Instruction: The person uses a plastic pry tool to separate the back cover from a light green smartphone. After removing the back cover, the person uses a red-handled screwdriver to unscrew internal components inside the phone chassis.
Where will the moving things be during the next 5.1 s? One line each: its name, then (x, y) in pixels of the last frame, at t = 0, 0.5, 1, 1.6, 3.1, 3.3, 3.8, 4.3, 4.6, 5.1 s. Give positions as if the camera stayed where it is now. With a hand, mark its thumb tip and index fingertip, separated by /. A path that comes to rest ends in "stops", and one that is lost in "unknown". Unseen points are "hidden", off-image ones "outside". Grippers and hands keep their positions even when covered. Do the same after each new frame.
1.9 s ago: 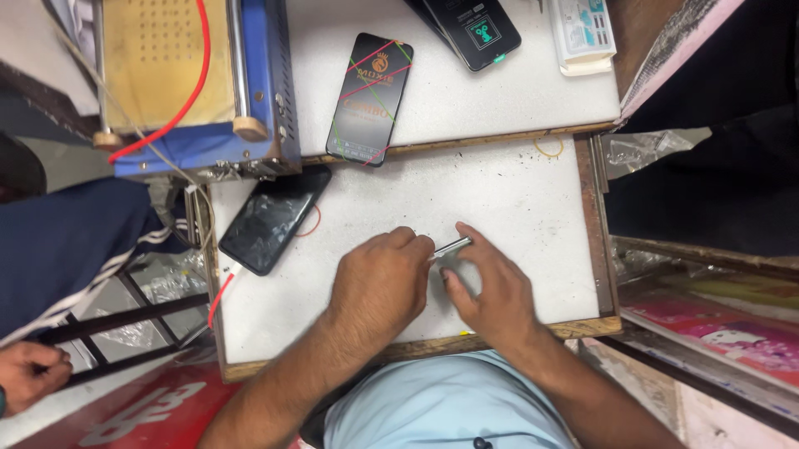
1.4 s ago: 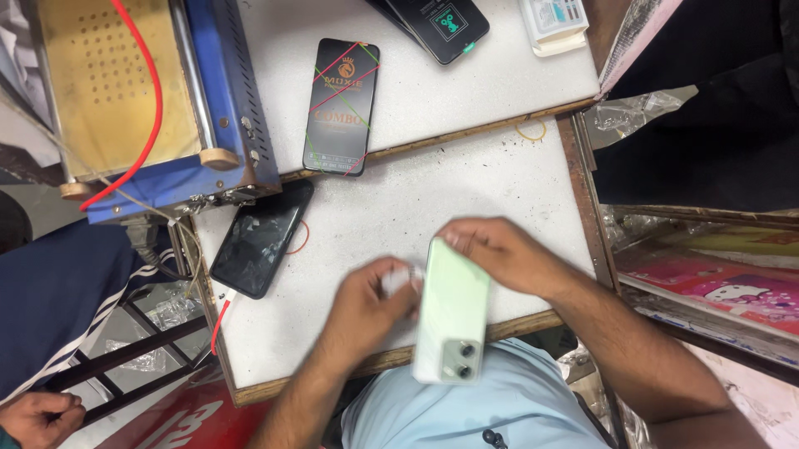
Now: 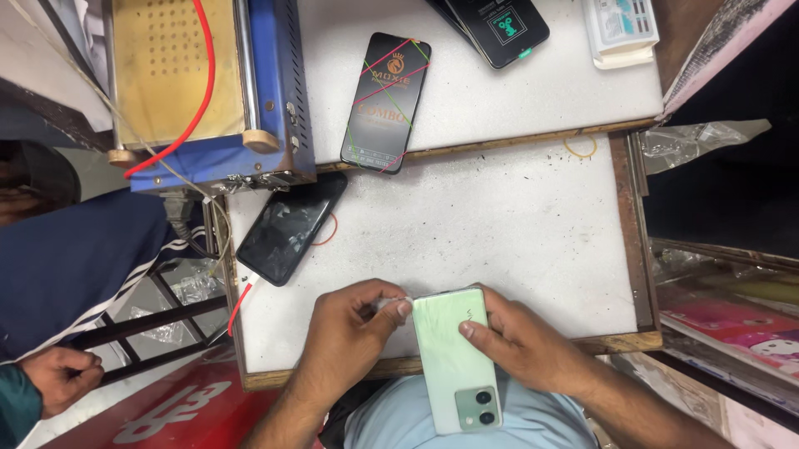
light green smartphone: (456, 359) (466, 294) (467, 296) (470, 287) (450, 272) (448, 279) stops
thin plastic pry tool: (393, 303) (394, 254) (416, 242) (423, 228) (370, 259) (380, 264) (378, 258) (382, 260) (379, 256) (391, 259)
left hand: (407, 309)/(408, 309) (403, 254)/(405, 254) (429, 242)/(428, 235) (431, 232)/(430, 226) (382, 265)/(380, 258) (386, 264)/(384, 262) (392, 259)/(390, 254) (394, 263)/(390, 261) (396, 256)/(394, 253) (406, 262)/(402, 260)
right hand: (468, 326)/(454, 313) (474, 237)/(421, 230) (461, 235)/(409, 253) (442, 275)/(419, 252) (487, 281)/(481, 233) (483, 285)/(480, 254) stops

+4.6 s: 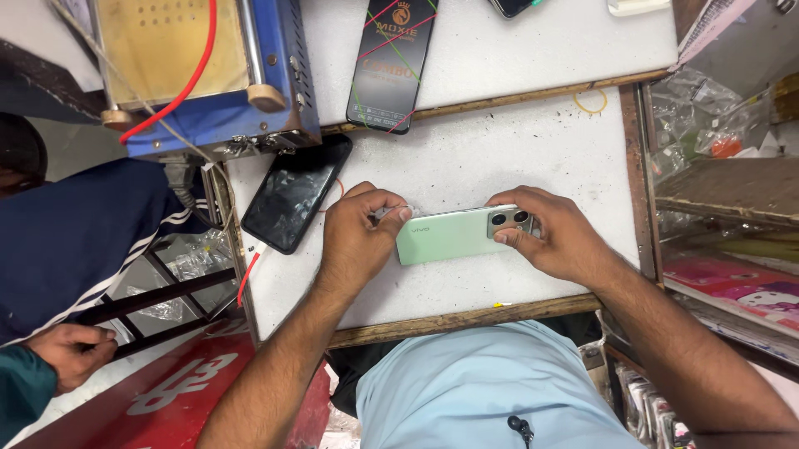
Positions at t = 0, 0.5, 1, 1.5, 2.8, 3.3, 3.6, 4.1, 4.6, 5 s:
light green smartphone: (462, 234) (464, 234) (464, 234) (471, 247) (488, 224) (468, 222) (466, 223) (465, 213) (465, 215) (475, 212)
thin plastic pry tool: (392, 212) (405, 213) (415, 219) (410, 241) (470, 217) (440, 229) (424, 241) (424, 225) (430, 228) (435, 229)
left hand: (410, 211)/(407, 208) (421, 216)/(416, 214) (433, 216)/(431, 215) (423, 239)/(416, 235) (469, 227)/(465, 217) (436, 227)/(433, 222) (431, 232)/(425, 225) (429, 233)/(420, 230) (441, 232)/(421, 237) (436, 231)/(424, 231)
right hand: (494, 236)/(489, 207) (494, 235)/(488, 208) (494, 238)/(489, 206) (501, 247)/(494, 220) (455, 250)/(506, 191) (439, 238)/(473, 205) (440, 238)/(464, 210) (442, 237)/(471, 195) (452, 239)/(465, 202) (454, 228)/(482, 197)

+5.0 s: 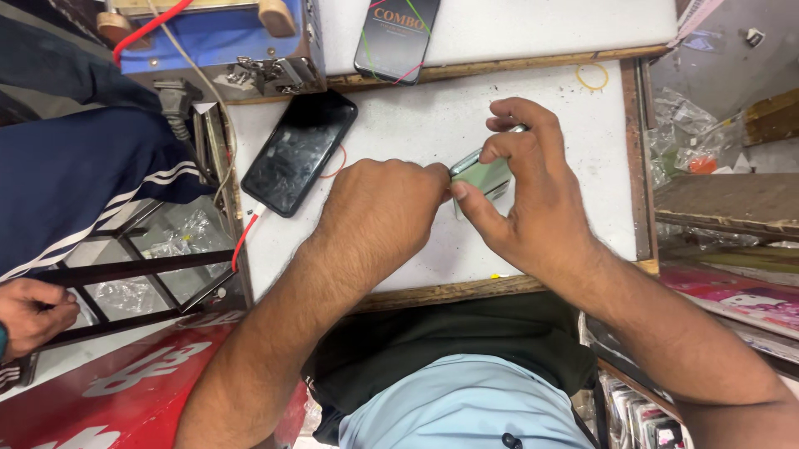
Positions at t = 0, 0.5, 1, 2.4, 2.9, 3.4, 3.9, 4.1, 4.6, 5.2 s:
light green smartphone: (484, 170) (487, 170) (500, 162) (525, 160) (515, 168) (509, 169) (506, 169) (496, 170) (495, 167) (502, 168)
thin plastic pry tool: (441, 187) (446, 191) (458, 190) (482, 183) (477, 201) (459, 189) (472, 198) (468, 197) (459, 193) (473, 204)
left hand: (440, 196)/(426, 197) (449, 193)/(447, 180) (467, 212)/(455, 194) (484, 190)/(483, 181) (473, 205)/(469, 201) (459, 196)/(457, 177) (474, 206)/(470, 195) (460, 214)/(457, 203) (460, 200)/(457, 192) (465, 218)/(466, 202)
right hand: (460, 187)/(493, 152) (457, 174)/(502, 141) (480, 161)/(507, 143) (497, 153)/(532, 127) (485, 167)/(519, 152) (487, 166)/(504, 122) (486, 171)/(500, 138) (474, 173)/(500, 160) (479, 164)/(492, 130) (482, 165)/(508, 149)

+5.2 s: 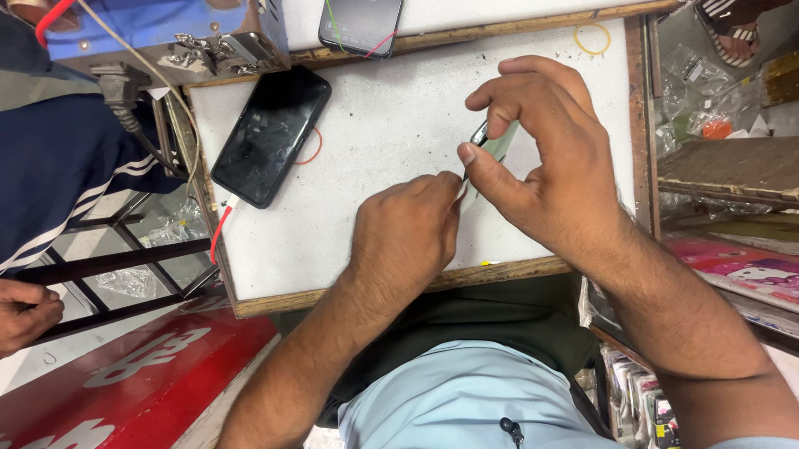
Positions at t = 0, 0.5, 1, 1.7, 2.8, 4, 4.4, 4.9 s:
light green smartphone: (492, 150) (488, 158) (495, 163) (505, 158) (504, 159) (509, 155) (501, 160) (528, 165)
thin plastic pry tool: (462, 190) (433, 202) (404, 198) (421, 198) (471, 200) (485, 189) (463, 214) (439, 240)
left hand: (454, 204)/(454, 188) (431, 212)/(441, 189) (424, 200)/(399, 208) (431, 200)/(434, 192) (464, 217)/(460, 220) (487, 197)/(473, 200) (466, 220)/(462, 211) (445, 247)/(436, 226)
right hand: (469, 146)/(498, 128) (491, 137)/(519, 118) (489, 144)/(517, 124) (493, 144)/(521, 120) (483, 149)/(520, 134) (506, 148)/(535, 131) (497, 142)/(529, 132) (544, 126)/(577, 113)

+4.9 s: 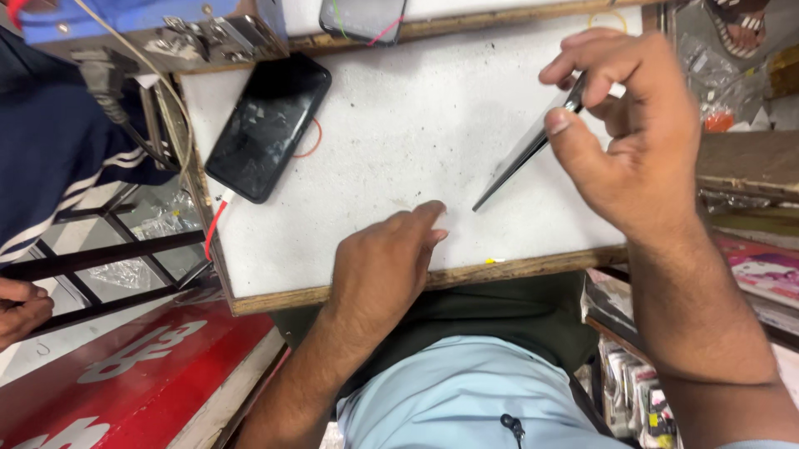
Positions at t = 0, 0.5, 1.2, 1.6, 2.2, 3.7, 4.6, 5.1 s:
light green smartphone: (529, 147) (533, 137) (535, 130) (517, 140) (529, 130) (568, 111) (549, 148) (503, 172)
thin plastic pry tool: (437, 227) (490, 182) (490, 184) (477, 192) (460, 202) hidden (496, 180) (382, 198)
left hand: (442, 235)/(434, 213) (487, 191)/(482, 181) (487, 194)/(475, 195) (465, 214)/(459, 212) (456, 209)/(452, 205) (438, 202)/(441, 193) (500, 175)/(493, 167) (397, 189)/(396, 184)
right hand: (547, 104)/(584, 90) (541, 113)/(581, 90) (514, 151)/(576, 87) (500, 148)/(558, 95) (530, 119)/(595, 75) (613, 82)/(667, 53) (620, 111)/(634, 108) (546, 147)/(555, 149)

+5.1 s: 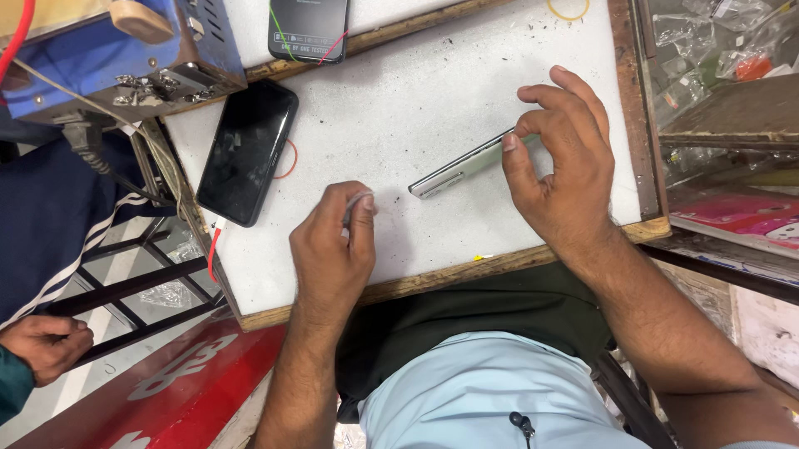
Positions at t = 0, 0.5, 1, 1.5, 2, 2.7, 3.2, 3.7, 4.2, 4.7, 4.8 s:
light green smartphone: (472, 162) (468, 161) (469, 163) (469, 164) (470, 166) (481, 153) (476, 169) (487, 170) (476, 172) (469, 172) (466, 174)
thin plastic pry tool: (356, 203) (357, 206) (355, 199) (347, 192) (373, 200) (463, 172) (433, 204) (448, 200) (424, 213) (380, 238) (390, 223)
left hand: (369, 193)/(368, 188) (359, 201)/(355, 195) (362, 198)/(356, 185) (360, 188)/(352, 188) (382, 198)/(390, 182) (447, 177)/(457, 156) (415, 205)/(421, 196) (436, 207)/(442, 193) (414, 203)/(419, 193) (386, 232)/(386, 227) (394, 228)/(389, 223)
right hand: (510, 131)/(520, 131) (511, 131)/(521, 131) (511, 132)/(521, 132) (509, 133)/(520, 133) (508, 136)/(522, 135) (505, 134)/(522, 136) (523, 133)/(530, 144) (528, 135)/(533, 148) (524, 131)/(533, 144) stops

